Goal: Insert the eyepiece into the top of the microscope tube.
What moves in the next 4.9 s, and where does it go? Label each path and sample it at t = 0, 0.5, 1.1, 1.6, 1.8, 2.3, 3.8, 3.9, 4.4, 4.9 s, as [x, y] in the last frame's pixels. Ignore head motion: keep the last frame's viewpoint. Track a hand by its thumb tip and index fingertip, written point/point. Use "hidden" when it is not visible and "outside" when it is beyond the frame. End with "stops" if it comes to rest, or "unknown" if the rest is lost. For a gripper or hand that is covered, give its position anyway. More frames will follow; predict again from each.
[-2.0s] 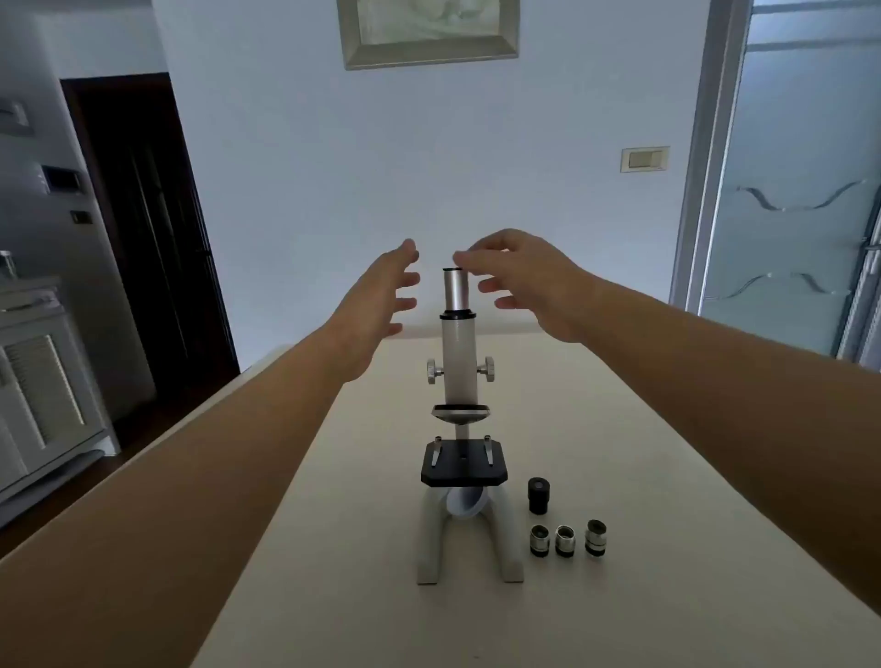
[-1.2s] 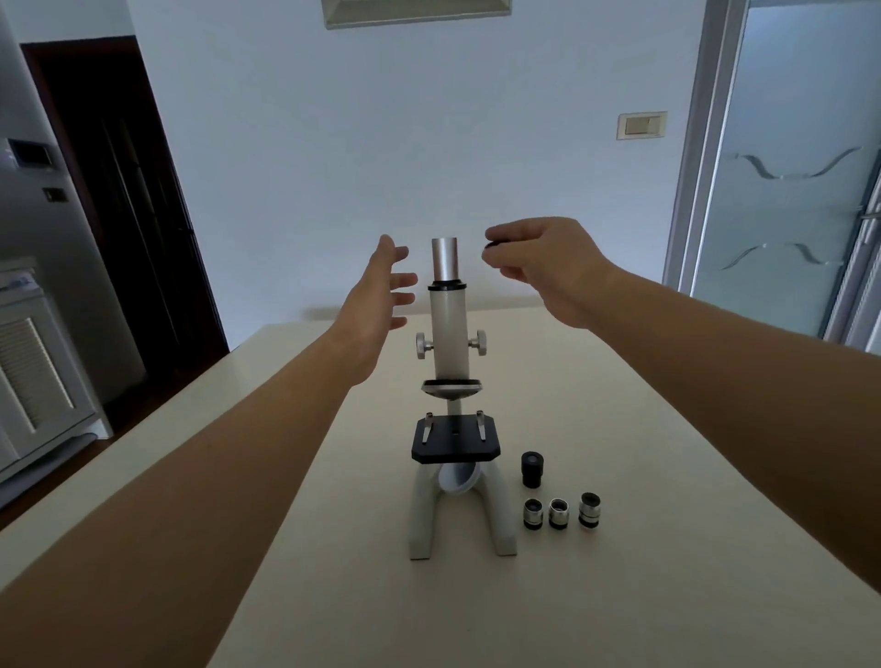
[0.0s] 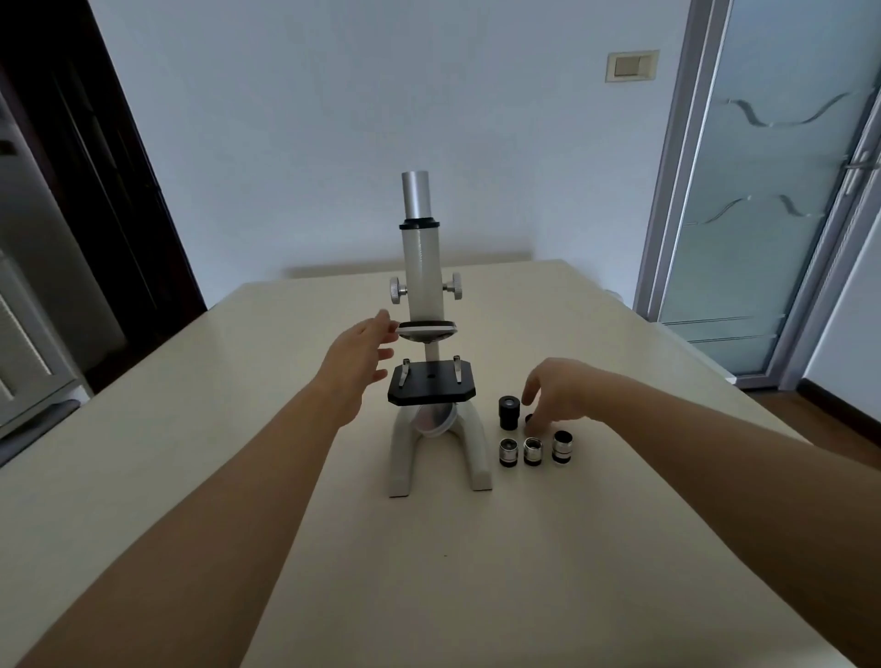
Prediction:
black cylindrical eyepiece: [509, 412] [506, 381] [432, 149] [411, 148] [412, 149] [411, 161] stops
left hand: [386, 312]/[401, 329] [370, 294]/[387, 294] [383, 170]/[416, 193] [396, 162]/[442, 185] [394, 163]/[442, 186] [403, 154]/[437, 175] [406, 172]/[435, 187] [409, 171]/[439, 188] [402, 171]/[435, 187] [416, 169]/[442, 192]
right hand: [526, 431]/[529, 404] [501, 379]/[509, 372] [424, 135]/[422, 133] [410, 133]/[411, 132] [412, 134]/[409, 135] [418, 157]/[407, 155] [408, 146]/[398, 154] [413, 147]/[396, 153] [411, 141]/[405, 154] [398, 143]/[407, 152]

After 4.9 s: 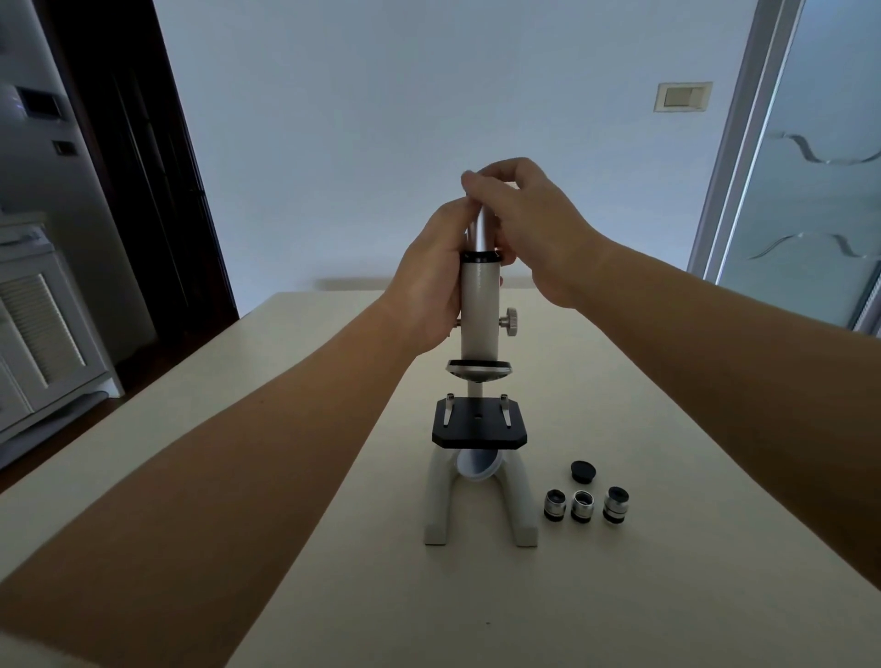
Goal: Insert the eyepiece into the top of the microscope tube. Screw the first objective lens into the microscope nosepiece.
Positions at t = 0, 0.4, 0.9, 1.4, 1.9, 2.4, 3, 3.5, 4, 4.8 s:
longer silver objective lens: [615, 504] [615, 504] [615, 504] [615, 504] [615, 504] [615, 504] [615, 504] [622, 474] [511, 396] [476, 391]
left hand: [483, 201]/[505, 224] [478, 201]/[511, 219] [479, 200]/[508, 224] [474, 208]/[508, 227] [451, 244]/[458, 237] [393, 361]/[411, 365] [403, 418]/[417, 405] [430, 420]/[447, 409] [463, 412]/[479, 398] [465, 413]/[476, 408]
right hand: [466, 172]/[473, 182] [483, 177]/[459, 185] [483, 177]/[466, 190] [478, 185]/[459, 197] [552, 213]/[510, 239] [593, 368]/[571, 368] [616, 527]/[602, 479] [611, 488]/[612, 468] [510, 408]/[521, 367] [474, 397]/[506, 375]

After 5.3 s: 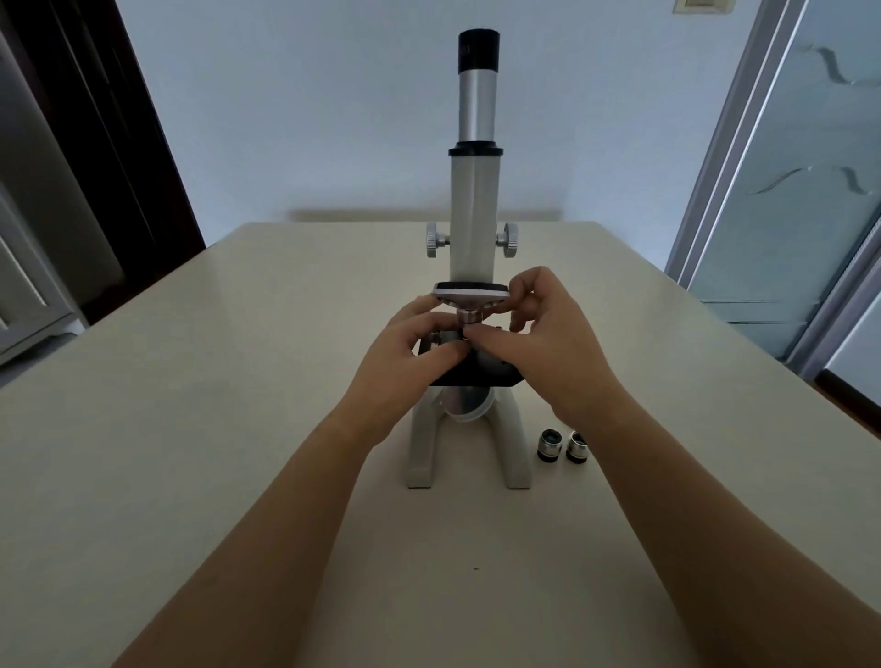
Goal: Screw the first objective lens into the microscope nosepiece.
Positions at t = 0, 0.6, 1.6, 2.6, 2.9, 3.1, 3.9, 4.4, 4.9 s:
right hand: [471, 325]/[511, 305] [470, 322]/[498, 305] [468, 319]/[463, 308] [467, 313]/[469, 303] [475, 315]/[464, 304] [470, 319]/[468, 305] [469, 314]/[470, 299] [471, 311]/[464, 299] [468, 313]/[474, 303]

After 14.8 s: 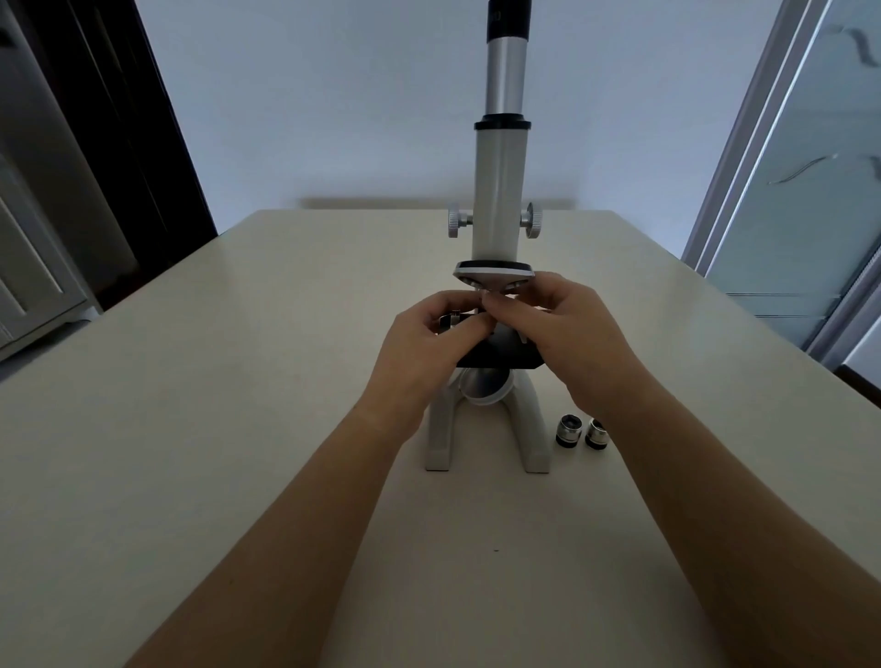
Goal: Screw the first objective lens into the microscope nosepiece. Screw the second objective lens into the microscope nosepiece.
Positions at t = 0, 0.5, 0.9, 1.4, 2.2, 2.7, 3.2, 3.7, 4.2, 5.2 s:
shorter silver objective lens: [569, 430] [569, 430] [569, 430] [569, 430] [569, 429] [581, 287] [518, 263] [475, 296] [463, 293] [465, 296]
left hand: [488, 309]/[494, 295] [490, 308]/[495, 298] [490, 309]/[496, 296] [489, 312]/[493, 300] [452, 305]/[467, 283] [451, 311]/[447, 277] [477, 334]/[462, 299] [463, 326]/[448, 325] [457, 313]/[442, 321] [449, 317]/[447, 315]
right hand: [489, 293]/[485, 282] [489, 292]/[483, 286] [489, 292]/[478, 286] [490, 293]/[479, 290] [555, 444]/[566, 410] [573, 280]/[577, 272] [508, 274]/[548, 285] [472, 299]/[499, 317] [478, 287]/[494, 312] [466, 293]/[460, 300]

